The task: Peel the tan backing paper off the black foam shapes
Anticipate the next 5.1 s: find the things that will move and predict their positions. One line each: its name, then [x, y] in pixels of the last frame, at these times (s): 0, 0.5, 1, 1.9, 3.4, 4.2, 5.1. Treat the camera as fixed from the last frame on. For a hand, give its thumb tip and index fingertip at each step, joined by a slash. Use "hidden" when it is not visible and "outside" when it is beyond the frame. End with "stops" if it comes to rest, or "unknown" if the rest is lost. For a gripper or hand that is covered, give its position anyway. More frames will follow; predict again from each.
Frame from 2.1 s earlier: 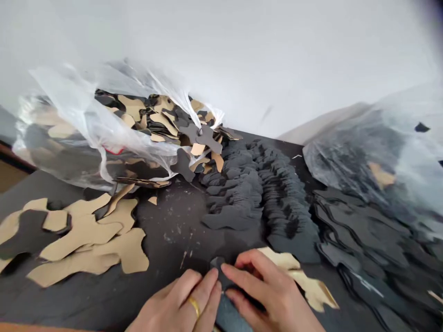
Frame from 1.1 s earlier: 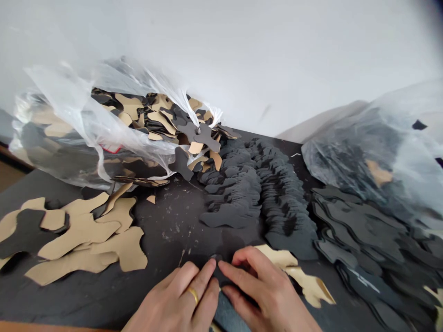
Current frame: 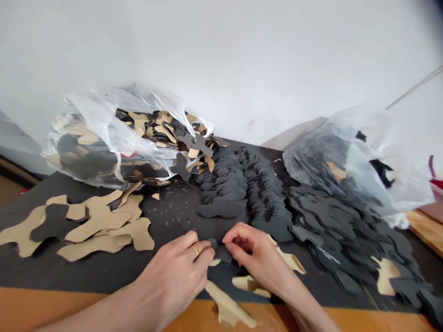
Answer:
small black cross-shaped foam piece: [220, 251] [211, 230] [206, 254] [214, 254] [213, 255] [219, 243] [213, 253]
large black wavy base piece: [224, 272] [224, 272] [224, 272] [224, 272] [218, 270] [222, 254] [210, 265]
tan backing paper: [215, 263] [209, 244] [267, 284] [252, 288] stops
left hand: [203, 255]/[211, 258] [200, 241]/[209, 241] [200, 252]/[208, 249] [199, 261]/[207, 270] [196, 268]/[223, 234] [209, 232]/[211, 218] [211, 234]/[212, 240]
right hand: [228, 243]/[224, 245] [222, 245]/[213, 249] [283, 268]/[280, 274] [237, 254]/[222, 259] [232, 264]/[223, 247] [226, 256]/[225, 242] [222, 234]/[218, 236]

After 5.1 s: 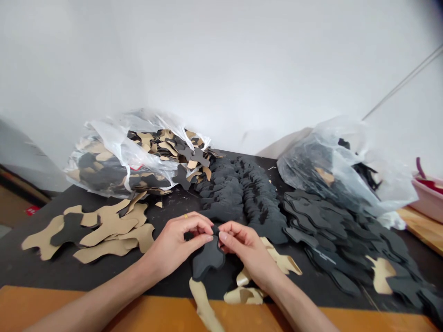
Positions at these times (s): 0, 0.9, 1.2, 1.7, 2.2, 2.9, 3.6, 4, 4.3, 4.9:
small black cross-shaped foam piece: [211, 251] [211, 248] [209, 247] [212, 249] [218, 244] hidden hidden hidden hidden hidden
large black wavy base piece: [207, 258] [209, 254] [207, 253] [208, 256] [215, 249] hidden hidden hidden hidden hidden
small black cross-shaped foam piece: [182, 177] [182, 177] [182, 177] [182, 177] [182, 177] [182, 177] [182, 177] [181, 177] [182, 178] [215, 242]
large black wavy base piece: [223, 212] [223, 212] [223, 212] [223, 212] [223, 212] [223, 212] [216, 214] [216, 211] [204, 253] [204, 259]
left hand: [209, 234]/[210, 240] [209, 233]/[212, 237] [208, 233]/[213, 237] [214, 235]/[213, 223] [218, 260]/[217, 248] [214, 265]/[223, 263] [156, 194]/[161, 193] [176, 186]/[176, 175] [175, 183]/[176, 186] [208, 230]/[210, 231]
right hand: [218, 233]/[216, 237] [220, 235]/[222, 244] [220, 239]/[222, 245] [219, 233]/[224, 242] [226, 225]/[229, 236] [315, 190]/[334, 181] [230, 218]/[226, 214] [230, 215]/[226, 213] [219, 249]/[221, 241] [218, 234]/[220, 222]

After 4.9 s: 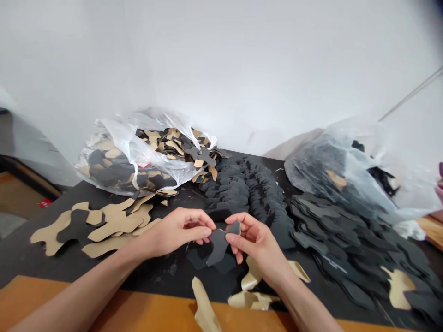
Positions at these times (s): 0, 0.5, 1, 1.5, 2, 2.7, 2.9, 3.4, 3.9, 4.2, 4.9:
small black cross-shaped foam piece: [221, 243] [219, 249] [214, 265] [213, 270] [214, 259] [216, 261] [215, 264] [213, 268] [208, 275] [212, 271] [214, 248]
tan backing paper: hidden hidden hidden hidden hidden hidden hidden [207, 268] [204, 266] [212, 264] [218, 264]
left hand: [214, 231]/[215, 232] [215, 240]/[212, 243] [204, 274]/[203, 274] [203, 273]/[206, 275] [207, 261]/[203, 264] [203, 266]/[202, 270] [202, 268]/[203, 272] [204, 266]/[204, 268] [208, 258]/[208, 260] [211, 259]/[212, 261] [202, 266]/[210, 258]
right hand: [225, 235]/[226, 224] [219, 243]/[223, 231] [217, 267]/[213, 243] [216, 268]/[211, 263] [220, 257]/[216, 244] [219, 265]/[213, 246] [219, 265]/[213, 246] [218, 265]/[218, 264] [215, 268]/[211, 265] [223, 268]/[223, 276] [214, 247]/[223, 243]

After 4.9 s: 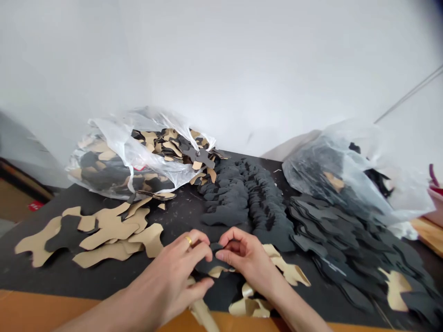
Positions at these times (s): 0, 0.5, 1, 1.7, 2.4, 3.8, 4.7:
tan backing paper: [217, 271] [217, 267] [211, 264] [209, 270] [210, 269] [211, 263] [280, 300]
left hand: [201, 273]/[209, 265] [201, 267]/[211, 264] [199, 258]/[212, 259] [192, 266]/[211, 259] [195, 264]/[212, 256] [200, 254]/[214, 255] [194, 260]/[209, 258]
right hand: [213, 253]/[223, 248] [214, 249]/[221, 246] [219, 255]/[218, 238] [225, 267]/[212, 255] [226, 265]/[215, 254] [222, 268]/[215, 254] [276, 275]/[279, 294]

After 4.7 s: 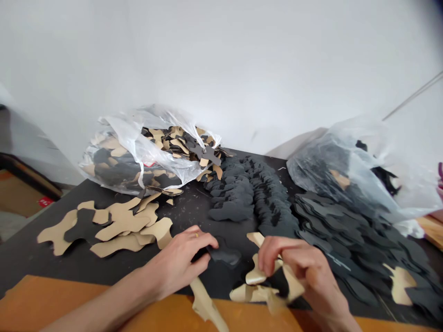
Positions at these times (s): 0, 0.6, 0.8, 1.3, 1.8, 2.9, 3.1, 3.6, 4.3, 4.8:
small black cross-shaped foam piece: [218, 254] [219, 252] [221, 253] [220, 251] [222, 251] [230, 221] [229, 218] stops
large black wavy base piece: [223, 267] [223, 267] [223, 267] [223, 267] [224, 260] [230, 232] [230, 224] [224, 219] [228, 221] [227, 221]
tan backing paper: [289, 288] [271, 312] [271, 312] [271, 312] [271, 312] hidden hidden hidden hidden hidden
left hand: [203, 253]/[218, 251] [202, 255]/[216, 264] [200, 261]/[216, 266] [201, 256]/[211, 248] [210, 258]/[220, 243] [246, 227]/[236, 220] [242, 220]/[234, 215] [232, 218]/[230, 213] [238, 216]/[234, 219] [238, 217]/[232, 222]
right hand: [286, 265]/[288, 284] [241, 266]/[229, 264] [244, 266]/[233, 268] [243, 263]/[238, 247] [237, 257]/[238, 246] [240, 217]/[240, 217] [240, 217]/[242, 221] [234, 221]/[240, 224] [237, 213]/[242, 217] [238, 215]/[240, 216]

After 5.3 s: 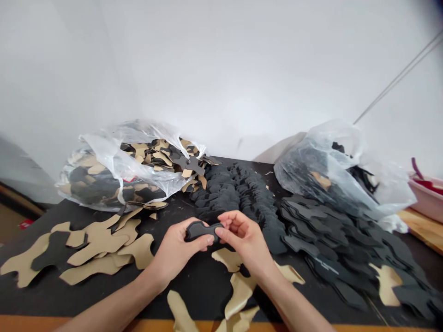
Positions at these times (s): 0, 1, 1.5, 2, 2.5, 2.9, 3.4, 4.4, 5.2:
large black wavy base piece: [273, 243] [273, 243] [259, 234] [261, 232] [208, 279] [204, 280] [213, 287] stops
black foam shape with tan backing: [139, 250] [139, 250] [139, 250] [139, 250] [139, 250] [139, 250] [135, 269] [195, 287] [186, 308]
long curled tan backing paper: [181, 313] [181, 313] [181, 313] [181, 313] [181, 313] [181, 313] [181, 313] outside hidden
curled tan backing paper: [238, 321] [238, 321] [238, 321] [238, 321] [238, 321] [238, 321] [238, 321] [219, 324] hidden
wavy tan backing paper: [228, 258] [228, 258] [228, 258] [228, 258] hidden hidden hidden [265, 288] hidden
tan backing paper: [240, 293] [240, 293] [240, 293] [240, 293] [240, 293] [240, 293] [240, 293] [241, 304] hidden
left hand: [214, 237]/[210, 232] [214, 252]/[219, 253] [168, 192]/[170, 191] [182, 206]/[188, 209] [149, 210]/[152, 207] [152, 221]/[151, 218] [141, 261]/[151, 240] [209, 263]/[209, 261] [194, 296]/[205, 288]
right hand: [215, 230]/[219, 223] [329, 221]/[332, 211] [267, 237]/[264, 226] [269, 237]/[268, 242] [212, 261]/[205, 259] [208, 262]/[203, 263] [216, 249]/[213, 255] outside unknown

